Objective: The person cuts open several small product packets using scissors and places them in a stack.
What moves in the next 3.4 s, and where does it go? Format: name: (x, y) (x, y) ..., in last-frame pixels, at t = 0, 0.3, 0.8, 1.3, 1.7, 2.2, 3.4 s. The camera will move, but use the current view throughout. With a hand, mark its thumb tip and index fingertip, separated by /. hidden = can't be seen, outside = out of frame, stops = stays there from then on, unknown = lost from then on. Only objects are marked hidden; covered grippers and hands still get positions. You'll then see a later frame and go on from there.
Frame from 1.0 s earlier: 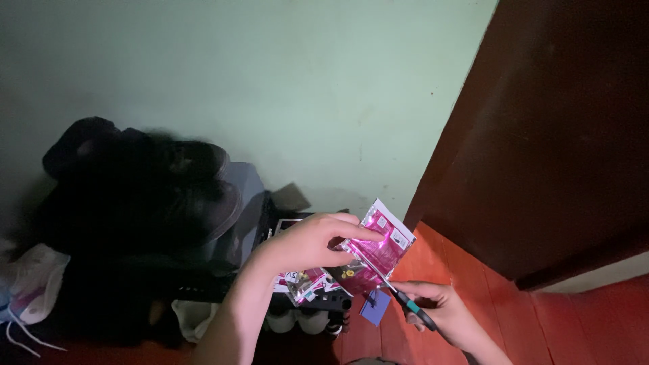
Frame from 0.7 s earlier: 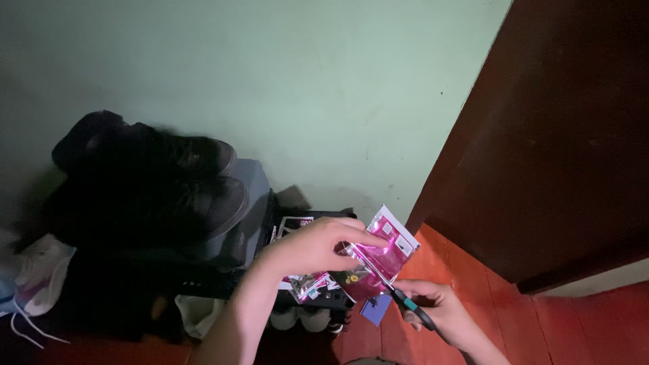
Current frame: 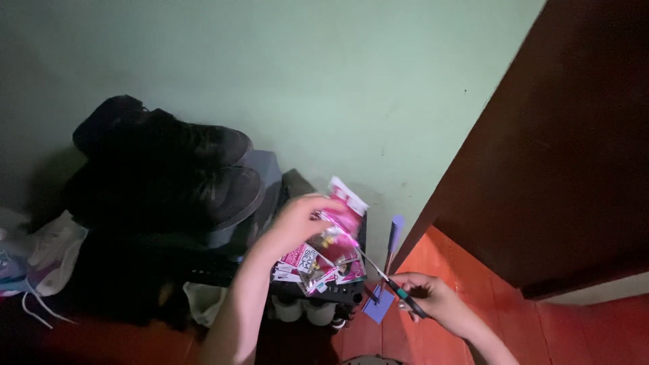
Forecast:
scissors with teal and black handles: (393, 286) (374, 261) (337, 213) (331, 212) (343, 217) stops
pink foil sachet pair: (339, 221) (315, 222) (319, 244) (310, 240) stops
pile of pink foil sachets: (319, 268) (319, 268) (319, 268) (310, 264) (313, 260) (301, 255) (286, 257)
left hand: (335, 230)/(349, 212) (300, 226)/(311, 213) (318, 271)/(324, 261) (316, 277)/(313, 251) (321, 285)/(313, 235) (316, 276)/(308, 248) (312, 285)/(305, 246)
right hand: (403, 300)/(389, 280) (381, 274)/(373, 255) (355, 226)/(343, 210) (352, 226)/(336, 208) (349, 252)/(362, 237) (339, 258)/(356, 238) (322, 243)/(336, 232)

